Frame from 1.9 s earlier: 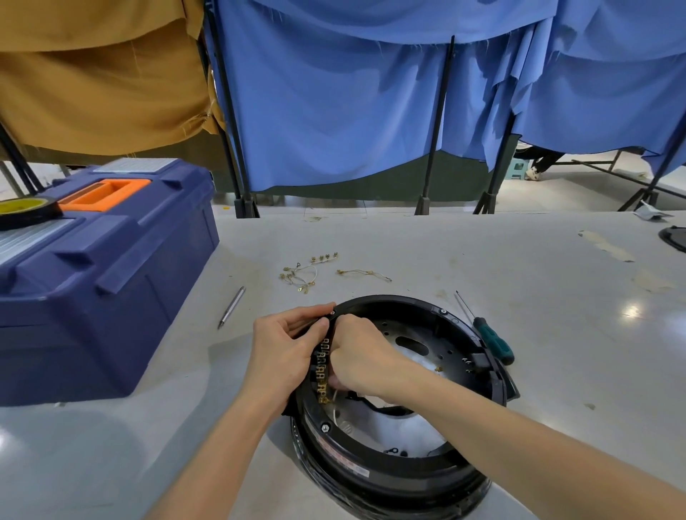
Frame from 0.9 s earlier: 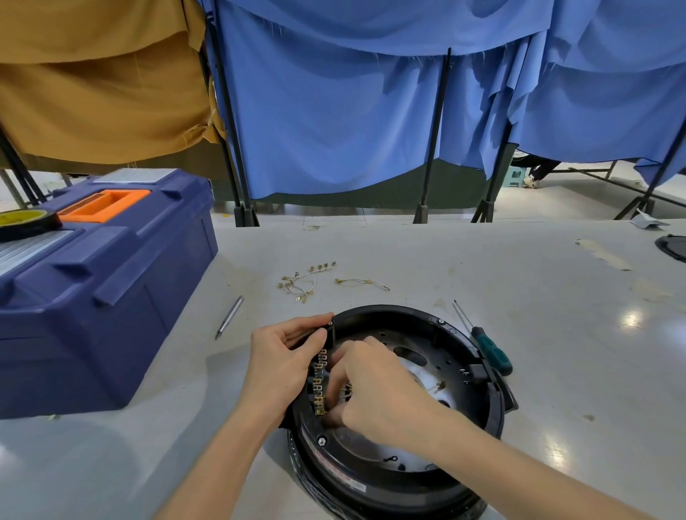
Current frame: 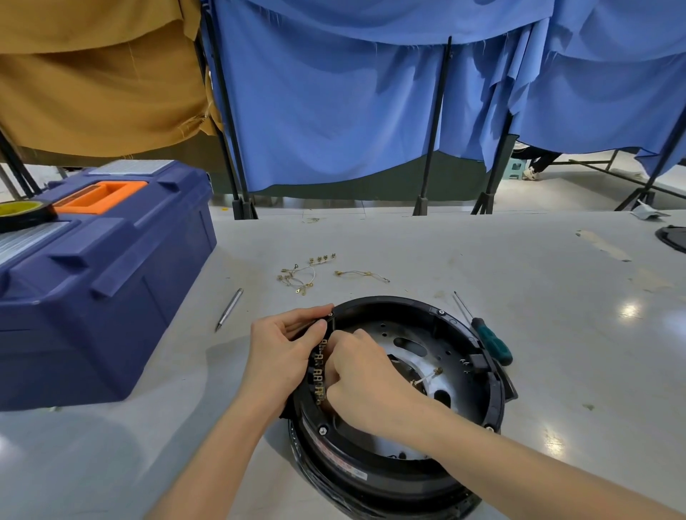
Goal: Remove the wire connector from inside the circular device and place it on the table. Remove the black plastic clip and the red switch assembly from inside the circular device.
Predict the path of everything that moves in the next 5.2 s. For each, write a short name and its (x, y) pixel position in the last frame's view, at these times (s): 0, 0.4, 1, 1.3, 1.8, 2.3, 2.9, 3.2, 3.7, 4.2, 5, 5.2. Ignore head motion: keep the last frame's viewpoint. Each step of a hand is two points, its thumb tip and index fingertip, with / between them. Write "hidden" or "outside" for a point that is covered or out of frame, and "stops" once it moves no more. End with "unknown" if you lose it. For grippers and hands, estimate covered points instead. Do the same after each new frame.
round black appliance housing: (396, 403) (396, 403) (396, 404) (395, 398) (393, 378) (393, 378) (393, 378) (390, 363) (385, 358) (393, 364) (340, 370) (338, 370)
white wire with brass connectors: hidden hidden (378, 431) (368, 385) (384, 340) (378, 335) (346, 264) (292, 242) (287, 267) stops
left hand: (321, 325)/(330, 310) (322, 324)/(330, 308) (322, 324)/(331, 309) (332, 308)/(335, 302) (357, 300)/(364, 311) (353, 300)/(359, 309) (321, 257)/(327, 263) (282, 237)/(290, 242) (274, 260)/(275, 269) (356, 265)/(353, 265) (298, 310)/(309, 294) (320, 304)/(316, 277)
right hand: (339, 375)/(329, 375) (342, 372)/(330, 375) (363, 389)/(372, 388) (346, 328)/(352, 333) (363, 308)/(353, 301) (373, 289)/(363, 282) (385, 261)/(384, 266) (382, 302)/(375, 301) (386, 305)/(373, 308) (390, 290)/(386, 291) (383, 305)/(382, 302) (379, 303)/(378, 299)

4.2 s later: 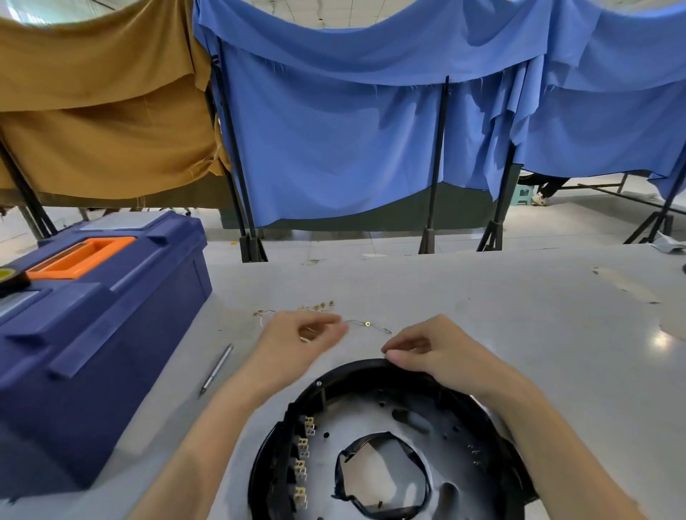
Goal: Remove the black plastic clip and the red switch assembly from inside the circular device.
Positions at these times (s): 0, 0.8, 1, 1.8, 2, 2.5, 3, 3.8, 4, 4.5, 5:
round black appliance housing: (386, 459) (324, 462) (321, 465) (307, 472) stops
black plastic socket clip: (407, 428) (407, 428) (407, 428) (407, 428) (407, 428) (405, 423) (403, 418) (402, 409) (400, 406) (397, 403) (401, 407)
left hand: (346, 326)/(344, 325) (286, 376)/(299, 356) (309, 370)/(306, 338) (411, 391)/(401, 437) (408, 380)/(405, 438) (425, 395)/(399, 439) (431, 430)/(403, 439) (420, 403)/(395, 432) (418, 401)/(392, 432) (415, 397)/(392, 425) (420, 399)/(390, 443)
right hand: (386, 354)/(381, 355) (377, 373)/(376, 369) (373, 371)/(372, 365) (384, 357)/(369, 362) (381, 360)/(362, 362) (391, 345)/(362, 365) (382, 385)/(362, 365) (384, 389)/(364, 368) stops

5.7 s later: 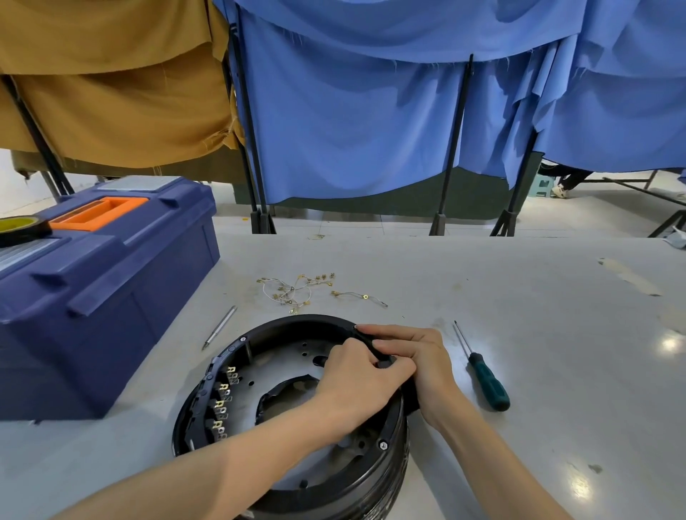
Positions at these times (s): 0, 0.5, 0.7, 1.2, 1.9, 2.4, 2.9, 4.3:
round black appliance housing: (294, 415) (295, 419) (294, 420) (291, 419) (295, 412) (297, 399) (297, 399) (342, 414)
black plastic socket clip: (384, 362) (384, 360) (383, 360) (386, 359) (387, 338) (378, 317) (413, 315) (389, 307)
left hand: (405, 362)/(373, 396) (402, 360)/(371, 390) (403, 360)/(371, 387) (408, 361)/(376, 388) (381, 287)/(388, 356) (370, 266)/(370, 333) (326, 299)/(321, 299) (347, 321)/(337, 318)
right hand: (374, 350)/(359, 330) (375, 349)/(361, 330) (374, 351)/(359, 330) (362, 336)/(353, 324) (370, 338)/(362, 349) (375, 332)/(367, 301) (397, 324)/(412, 314) (367, 333)/(361, 304)

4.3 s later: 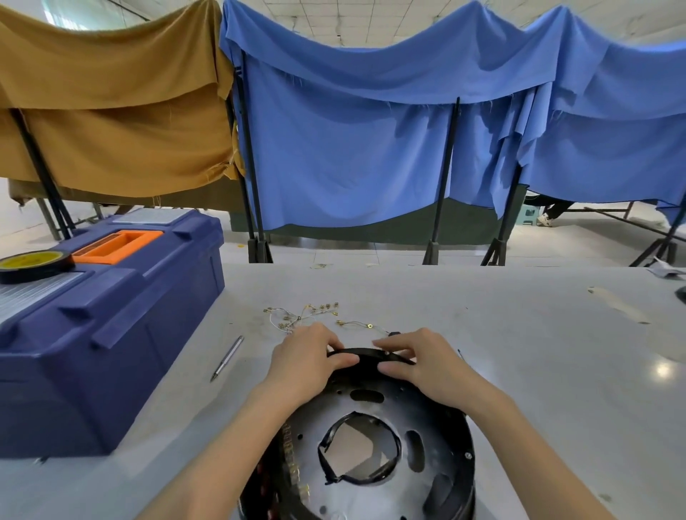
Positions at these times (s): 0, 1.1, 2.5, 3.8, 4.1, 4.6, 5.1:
round black appliance housing: (359, 445) (380, 440) (369, 432) (344, 430) (344, 425) (345, 428) (345, 430)
red and black rocker switch: (239, 460) (239, 460) hidden (395, 366) stops
left hand: (357, 351)/(346, 348) (356, 361)/(323, 348) (337, 353)/(336, 340) (396, 355)/(385, 357) (396, 359)/(384, 361) (396, 361)/(384, 372) (396, 359)/(388, 366)
right hand: (377, 363)/(370, 334) (434, 355)/(408, 337) (429, 371)/(410, 342) (407, 346)/(389, 349) (407, 347)/(390, 352) (405, 352)/(392, 352) (407, 353)/(393, 351)

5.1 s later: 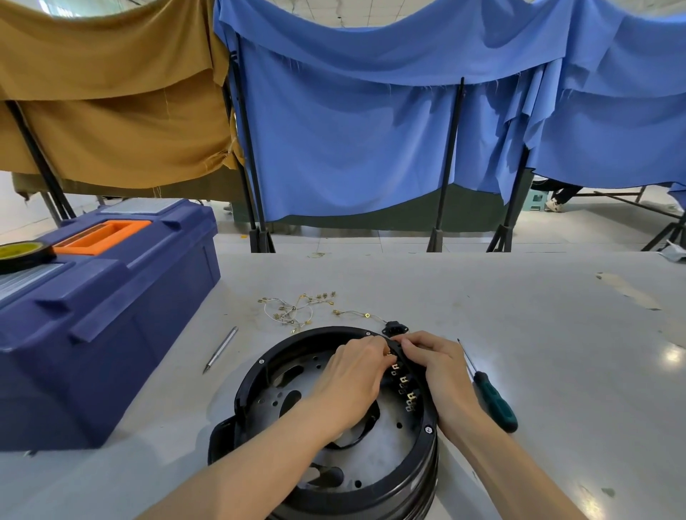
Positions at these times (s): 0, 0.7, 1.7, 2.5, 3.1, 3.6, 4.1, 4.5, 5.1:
round black appliance housing: (333, 425) (333, 424) (334, 418) (322, 418) (321, 423) (322, 425) stops
red and black rocker switch: (391, 357) (391, 356) (412, 348) (410, 346) hidden hidden hidden hidden hidden
left hand: (391, 349)/(383, 357) (388, 354)/(382, 361) (389, 356)/(382, 358) (376, 361)/(368, 361) (377, 381)/(378, 373) (392, 366)/(387, 367) (388, 363)/(385, 363) (389, 366)/(386, 368) (385, 370)/(378, 376)
right hand: (402, 344)/(388, 342) (402, 346)/(389, 343) (413, 344)/(400, 345) (391, 351)/(410, 359) (394, 338)/(393, 356) (386, 349)/(380, 352) (385, 348)/(384, 359) stops

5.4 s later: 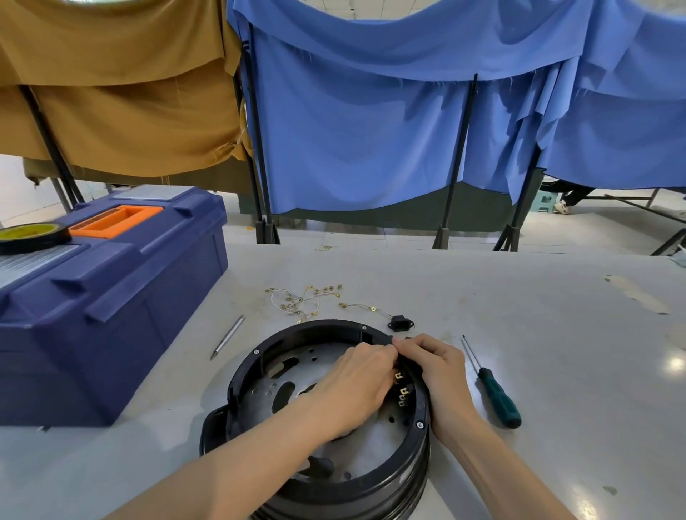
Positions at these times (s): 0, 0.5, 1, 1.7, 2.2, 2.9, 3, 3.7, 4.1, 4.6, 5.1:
red and black rocker switch: (397, 362) (415, 357) (448, 329) (429, 348) stops
left hand: (388, 366)/(386, 372) (393, 361)/(391, 365) (391, 363)/(389, 365) (390, 363)/(389, 365) (391, 363)/(392, 367) (399, 373)/(394, 373) (395, 371)/(389, 372) (389, 372)/(377, 386) (389, 369)/(377, 382) (390, 365)/(385, 377) (388, 369)/(387, 379)
right hand: (390, 341)/(397, 359) (412, 361)/(403, 351) (449, 323)/(446, 327) (431, 336)/(442, 350) (436, 346)/(435, 334) (386, 343)/(386, 361) (384, 341)/(381, 357) (387, 349)/(390, 370) stops

